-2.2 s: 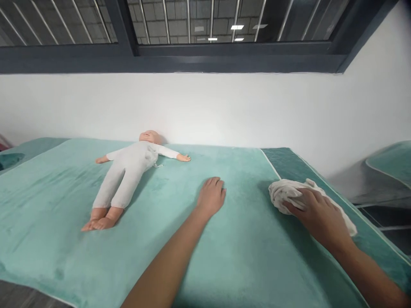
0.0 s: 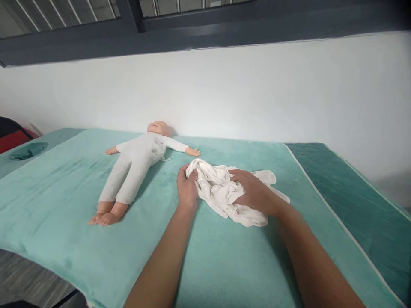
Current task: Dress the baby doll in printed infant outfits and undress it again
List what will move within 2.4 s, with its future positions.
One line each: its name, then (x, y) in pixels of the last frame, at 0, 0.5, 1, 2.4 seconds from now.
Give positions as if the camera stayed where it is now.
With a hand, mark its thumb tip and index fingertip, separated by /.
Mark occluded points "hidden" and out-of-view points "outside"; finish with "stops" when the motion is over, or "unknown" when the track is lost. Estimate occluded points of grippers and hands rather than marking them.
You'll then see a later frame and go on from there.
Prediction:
white infant pants: (209, 181) (209, 182) (216, 183) (199, 239)
cream printed infant top: (240, 203) (286, 166) (347, 239) outside
left hand: (197, 172)/(193, 166) (180, 168)/(180, 167) (186, 165)/(184, 167) (157, 155)/(156, 149)
right hand: (236, 199)/(229, 185) (288, 162)/(292, 151) (343, 213)/(344, 208) (309, 149)/(298, 149)

